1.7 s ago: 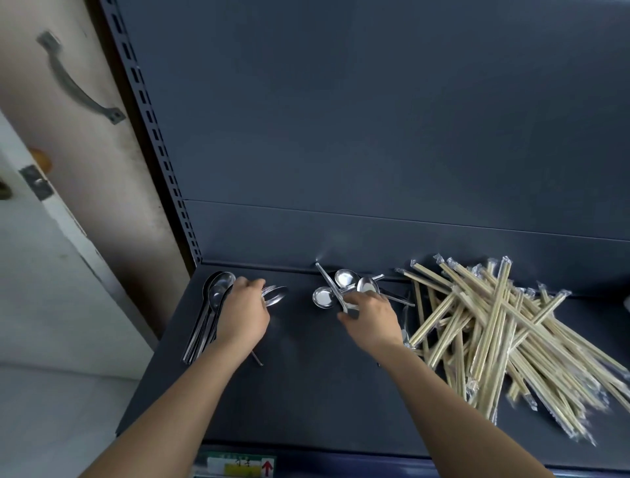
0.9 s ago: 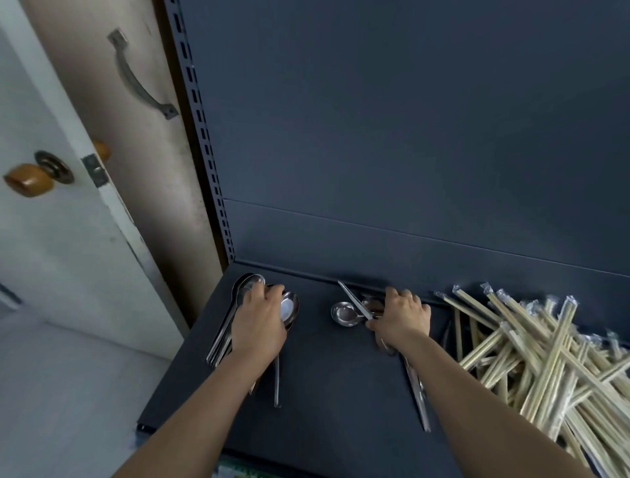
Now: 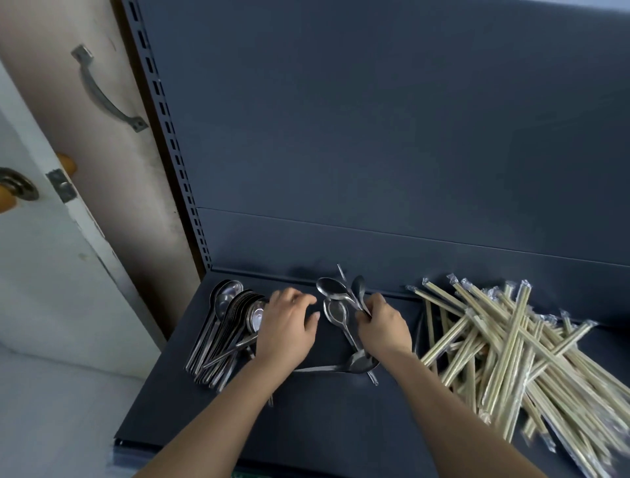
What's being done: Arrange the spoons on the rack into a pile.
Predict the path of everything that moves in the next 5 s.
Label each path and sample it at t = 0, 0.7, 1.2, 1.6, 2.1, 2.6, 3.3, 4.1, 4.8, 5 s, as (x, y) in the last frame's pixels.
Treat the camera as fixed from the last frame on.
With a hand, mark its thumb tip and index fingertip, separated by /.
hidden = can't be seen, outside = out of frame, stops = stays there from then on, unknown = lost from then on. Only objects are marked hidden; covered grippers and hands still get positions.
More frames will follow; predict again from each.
small bunch of metal spoons: (354, 301) (355, 291) (334, 300) (324, 315) (314, 338) (316, 334) (303, 347) (312, 346) (320, 334) (329, 344)
left hand: (316, 316)/(312, 304) (339, 281)/(344, 280) (296, 254)/(313, 288) (313, 275)/(324, 275) (305, 279)/(317, 285) (327, 299)/(328, 288) (306, 298)/(315, 290) (329, 288)/(345, 314) (325, 294)/(318, 301) (333, 305)/(336, 302)
right hand: (361, 310)/(366, 310) (360, 297)/(350, 311) (349, 307)/(349, 332) (331, 329)/(332, 342) (356, 293)/(353, 303) (333, 297)/(342, 312) (368, 339)/(361, 333) (324, 311)/(333, 295) (320, 336)/(338, 348) (353, 320)/(375, 343)

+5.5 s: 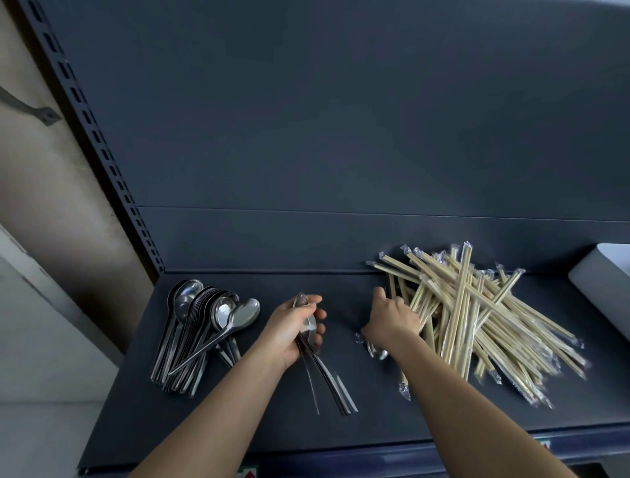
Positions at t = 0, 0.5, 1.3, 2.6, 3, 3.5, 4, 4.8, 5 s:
stack of metal spoons: (197, 333) (197, 333) (197, 333) (253, 332) (260, 334) (270, 338) (282, 318) (288, 324) (284, 324)
small bunch of metal spoons: (315, 350) (304, 339) (286, 307) hidden hidden hidden hidden hidden hidden
left hand: (314, 307)/(323, 303) (297, 277)/(308, 294) (281, 272)/(286, 269) (262, 307)/(228, 301) (263, 310)/(240, 302) (280, 307)/(266, 303) (285, 287)/(291, 288) (281, 339)/(282, 301) (276, 334)/(273, 307)
right hand: (370, 327)/(378, 302) (294, 310)/(296, 305) (286, 304)/(281, 320) (261, 334)/(253, 331) (254, 342)/(251, 345) (282, 340)/(281, 326) (272, 323)/(280, 316) (291, 345)/(298, 304) (289, 336)/(295, 301)

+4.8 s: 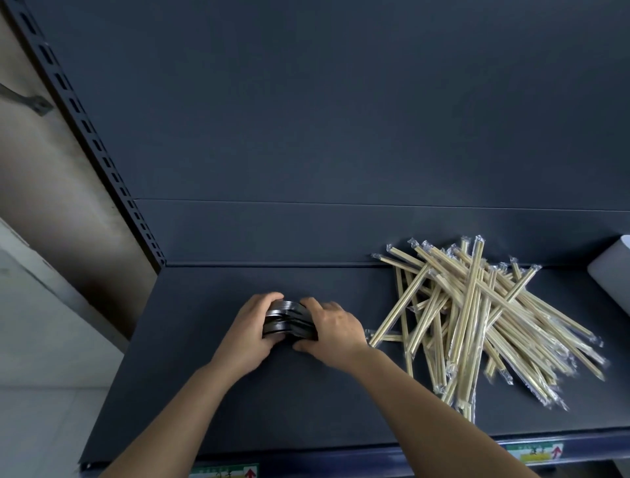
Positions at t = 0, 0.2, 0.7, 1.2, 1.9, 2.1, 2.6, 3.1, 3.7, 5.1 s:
stack of metal spoons: (290, 319) (286, 320) (287, 316) (282, 311) (282, 276) (284, 270) (282, 270) (284, 275) stops
left hand: (283, 334)/(284, 296) (278, 330)/(274, 302) (283, 328)/(275, 299) (267, 330)/(262, 303) (259, 283)/(259, 260) (261, 288)/(255, 258) (261, 285)/(252, 255) (259, 285)/(253, 258) (253, 296)/(252, 260) (254, 305)/(254, 270)
right hand: (293, 341)/(300, 298) (291, 332)/(298, 296) (297, 329)/(305, 293) (298, 324)/(302, 299) (312, 287)/(304, 270) (312, 287)/(305, 270) (302, 287)/(308, 263) (295, 292)/(309, 265) (310, 307)/(306, 291) (308, 313)/(309, 294)

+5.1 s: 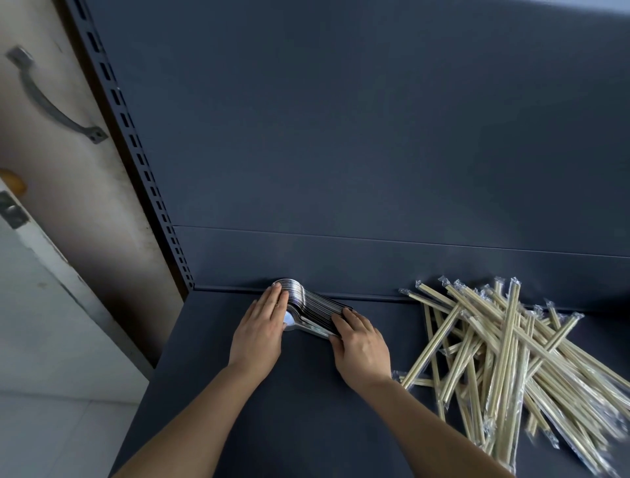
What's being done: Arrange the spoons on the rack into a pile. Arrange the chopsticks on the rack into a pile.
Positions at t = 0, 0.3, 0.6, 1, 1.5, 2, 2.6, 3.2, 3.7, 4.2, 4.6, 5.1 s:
first bundle of wrapped chopsticks: hidden hidden hidden hidden (521, 376) (534, 372) (610, 345) outside outside outside outside outside
second bundle of wrapped chopsticks: hidden hidden hidden hidden hidden hidden hidden hidden hidden hidden (515, 353) (530, 370)
left hand: (277, 335)/(280, 299) (275, 334)/(279, 301) (276, 346)/(282, 314) (296, 353)/(313, 329) (450, 378)/(458, 357) (542, 379)/(507, 329) (548, 349)/(510, 321) outside outside outside (621, 369)/(583, 339) (568, 329)/(523, 295)
right hand: (333, 347)/(335, 327) (336, 343)/(340, 328) (351, 341)/(355, 326) (421, 358)/(414, 336) (594, 407)/(567, 382) (583, 389)/(591, 377) (595, 365)/(600, 367) outside outside outside outside (589, 341)/(577, 330)

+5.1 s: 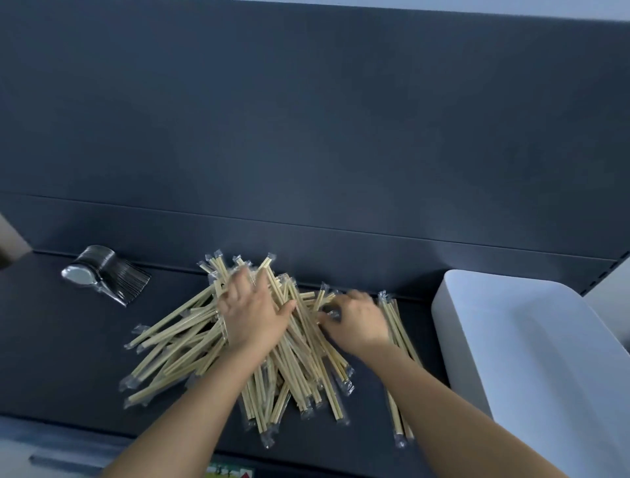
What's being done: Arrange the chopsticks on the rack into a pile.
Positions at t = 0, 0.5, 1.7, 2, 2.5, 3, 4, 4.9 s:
second bundle of wrapped chopsticks: (266, 335) (261, 331) (256, 229) (325, 243) (356, 270) (361, 300) (388, 357) (387, 345)
third bundle of wrapped chopsticks: hidden hidden hidden hidden hidden hidden (269, 334) (255, 330)
left hand: (296, 296)/(263, 263) (262, 315)/(222, 278) (267, 188)/(266, 170) (325, 204)/(326, 199) (377, 261)/(368, 250) (387, 297)/(378, 286) (303, 312)/(305, 286) (278, 309)/(250, 276)
right hand: (317, 310)/(331, 304) (263, 327)/(285, 325) (299, 256)/(320, 275) (303, 261)/(319, 253) (337, 281)/(351, 248) (336, 313)/(349, 278) (375, 344)/(395, 324) (274, 318)/(277, 314)

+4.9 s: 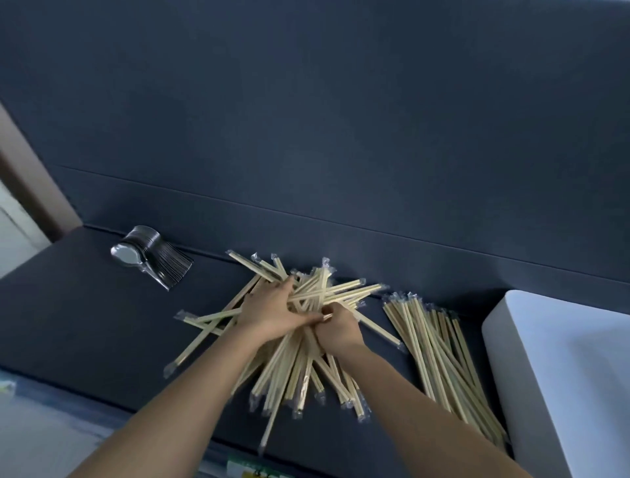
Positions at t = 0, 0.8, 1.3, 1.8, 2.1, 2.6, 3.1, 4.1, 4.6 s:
third bundle of wrapped chopsticks: (295, 330) (301, 303) (314, 250) (400, 302) (400, 312) (400, 347) (422, 370) (420, 380) (418, 363)
fourth bundle of wrapped chopsticks: (266, 330) (266, 330) (266, 330) (266, 330) (266, 330) (266, 330) (266, 330) (302, 315) (280, 322)
left hand: (323, 311)/(292, 273) (309, 303)/(289, 250) (320, 241)/(322, 218) (408, 310)/(407, 281) (400, 296)/(416, 299) (415, 327)/(408, 322) (413, 354)/(412, 326) (334, 286)/(340, 280) (321, 292)/(300, 278)
right hand: (316, 320)/(318, 315) (311, 318)/(307, 314) (357, 243)/(329, 253) (407, 275)/(380, 267) (368, 291)/(382, 278) (430, 309)/(435, 299) (434, 349)/(440, 333) (402, 349)/(415, 311) (336, 327)/(326, 315)

